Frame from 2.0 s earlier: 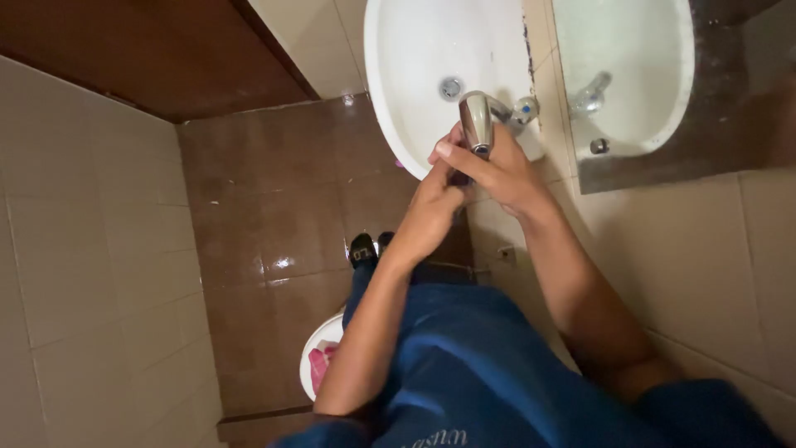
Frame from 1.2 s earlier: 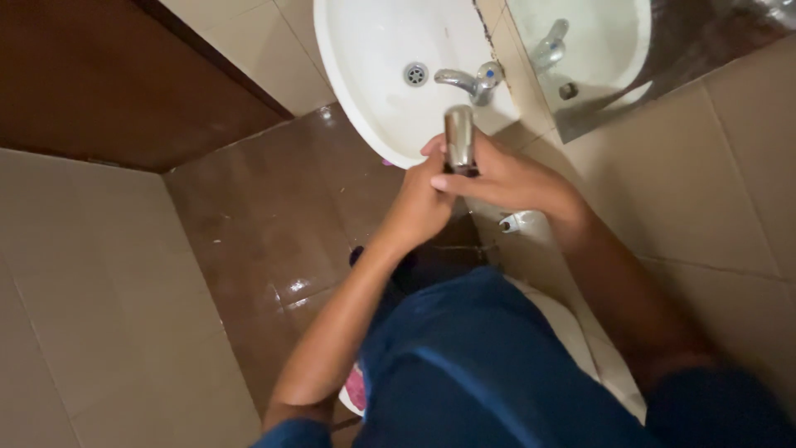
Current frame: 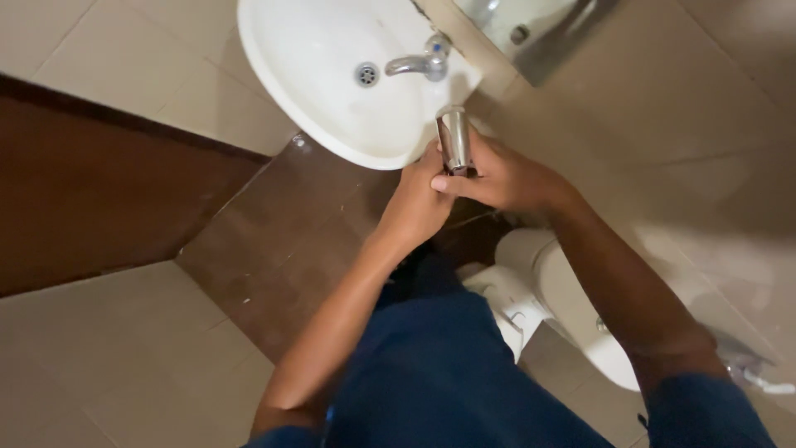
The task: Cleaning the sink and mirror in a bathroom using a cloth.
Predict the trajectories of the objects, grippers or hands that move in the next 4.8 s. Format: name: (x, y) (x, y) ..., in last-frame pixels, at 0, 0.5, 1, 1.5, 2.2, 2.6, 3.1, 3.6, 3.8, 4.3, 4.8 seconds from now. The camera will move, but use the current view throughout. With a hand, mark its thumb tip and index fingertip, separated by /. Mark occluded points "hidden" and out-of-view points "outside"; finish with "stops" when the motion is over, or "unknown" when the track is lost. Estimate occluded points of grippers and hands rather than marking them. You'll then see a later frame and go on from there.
chrome bidet sprayer: (454, 141) (528, 155) (518, 182) (528, 156) (508, 188) (508, 177) (509, 170) (496, 187) (496, 187) (496, 187) hidden
left hand: (450, 177)/(456, 149) (507, 187)/(523, 157) (498, 197)/(506, 177) (517, 171)/(528, 159) (500, 184)/(513, 177) (490, 176)/(488, 180) (498, 177)/(509, 152) (495, 202)/(510, 162) (495, 212)/(506, 175) (505, 227)/(510, 170) (487, 215)/(481, 147)
right hand: (440, 186)/(439, 146) (509, 186)/(500, 151) (510, 204)/(516, 164) (524, 179)/(533, 148) (508, 198)/(520, 166) (504, 187)/(525, 154) (501, 186)/(513, 172) (495, 207)/(519, 180) (502, 214)/(522, 183) (519, 223)/(539, 183) (497, 218)/(495, 159)

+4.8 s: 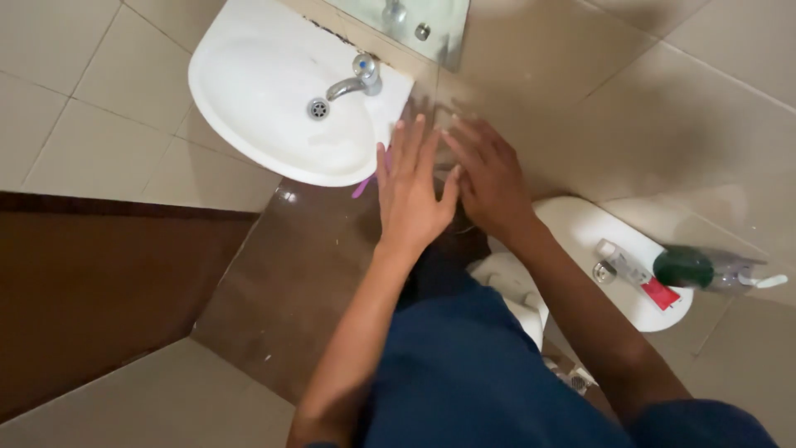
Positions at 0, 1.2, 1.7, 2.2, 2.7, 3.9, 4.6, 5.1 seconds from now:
left hand: (454, 171)/(436, 129) (339, 233)/(294, 223) (263, 346)/(220, 355) (258, 443)/outside outside outside (402, 428)/outside (411, 398)/(410, 421)
right hand: (462, 172)/(447, 133) (339, 219)/(308, 202) (259, 330)/(222, 324) (258, 429)/(227, 434) outside outside (399, 430)/(376, 440) (413, 397)/(402, 410)

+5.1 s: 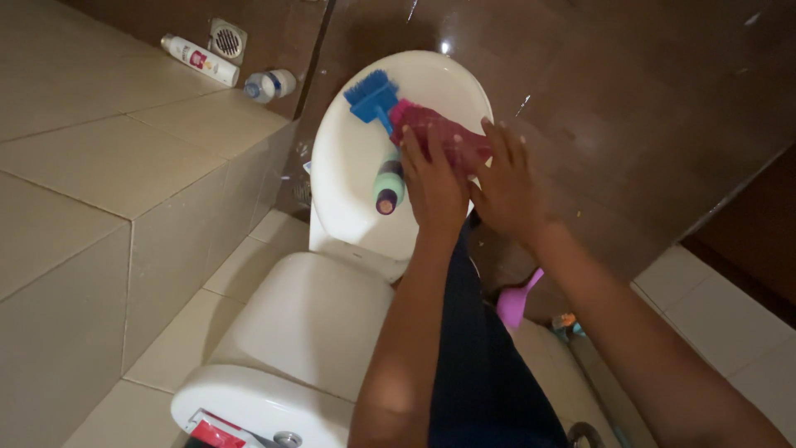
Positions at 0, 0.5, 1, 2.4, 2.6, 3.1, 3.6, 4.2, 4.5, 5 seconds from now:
pink cloth: (442, 137) (438, 138) (442, 174) hidden hidden hidden outside outside outside outside
left hand: (460, 163)/(432, 124) (459, 170)/(433, 129) (459, 191)/(435, 163) unknown
right hand: (465, 184)/(459, 138) (464, 196)/(454, 147) (467, 211)/(462, 160) outside unknown

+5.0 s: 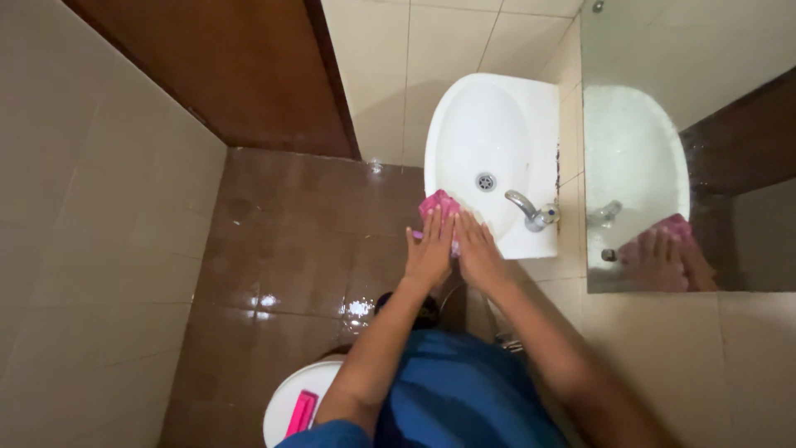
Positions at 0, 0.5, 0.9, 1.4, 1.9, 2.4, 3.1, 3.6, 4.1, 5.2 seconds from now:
pink cloth: (445, 218) (441, 215) (433, 194) (433, 200) (430, 194) (418, 192) (429, 217) (424, 199) (425, 214) (422, 208)
left hand: (444, 255)/(449, 213) (442, 253)/(441, 214) (436, 239)/(435, 196) (441, 254)/(438, 203) (432, 243)/(432, 195) (435, 234)/(425, 188) (433, 248)/(431, 216) (432, 227)/(427, 194) (433, 243)/(423, 212) (428, 232)/(421, 205)
right hand: (463, 248)/(459, 214) (451, 267)/(449, 217) (439, 247)/(442, 199) (447, 258)/(445, 208) (434, 251)/(440, 201) (438, 220)/(427, 195) (439, 264)/(436, 225) (437, 251)/(435, 208) (440, 263)/(433, 225) (433, 256)/(430, 222)

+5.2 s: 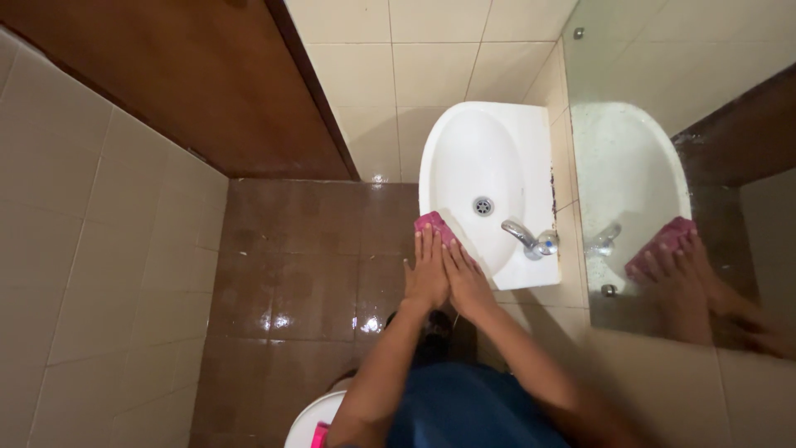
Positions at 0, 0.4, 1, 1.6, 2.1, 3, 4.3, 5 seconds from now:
pink cloth: (438, 233) (434, 214) (434, 229) (429, 220) (431, 226) (451, 245) (503, 248) (521, 244)
left hand: (446, 257)/(436, 230) (446, 242)/(435, 213) (448, 255)/(436, 228) (445, 243)/(432, 214) (442, 255)/(433, 225) (452, 281)/(439, 241) (494, 276)/(499, 242) (511, 271)/(515, 238)
right hand: (452, 280)/(447, 246) (454, 267)/(443, 223) (447, 277)/(446, 245) (444, 269)/(442, 229) (447, 276)/(443, 234) (455, 288)/(459, 251) (493, 297)/(512, 257) (504, 290)/(530, 252)

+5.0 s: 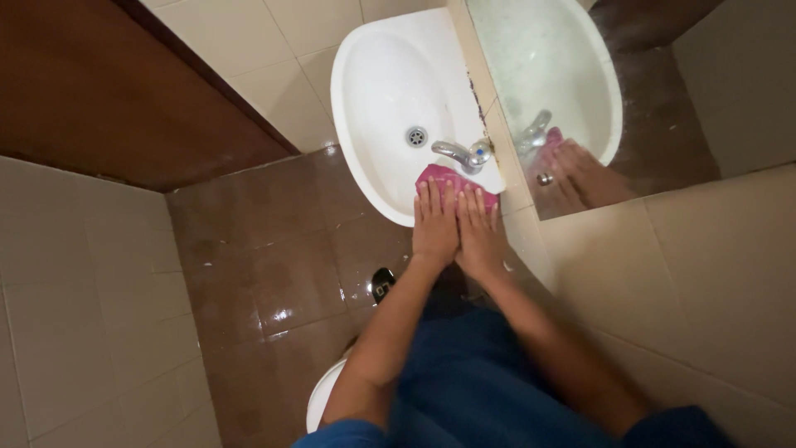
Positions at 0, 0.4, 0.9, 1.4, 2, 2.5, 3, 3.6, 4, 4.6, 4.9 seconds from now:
pink cloth: (453, 187) (462, 182) (462, 181) (455, 188) (461, 187) (461, 138) (456, 142) (461, 121) (460, 130) (455, 156) (456, 147)
left hand: (454, 216)/(447, 182) (470, 208)/(458, 176) (462, 209)/(458, 176) (457, 212)/(440, 184) (461, 205)/(449, 181) (464, 174)/(463, 135) (466, 168)/(464, 133) (467, 156)/(465, 116) (471, 165)/(466, 126) (458, 190)/(452, 149) (457, 186)/(451, 145)
right hand: (450, 239)/(462, 192) (462, 227)/(477, 185) (456, 229)/(470, 184) (460, 228)/(463, 185) (452, 234)/(471, 185) (452, 192)/(481, 142) (455, 196)/(478, 146) (454, 171)/(479, 124) (467, 162)/(478, 127) (465, 189)/(462, 155) (459, 186)/(461, 153)

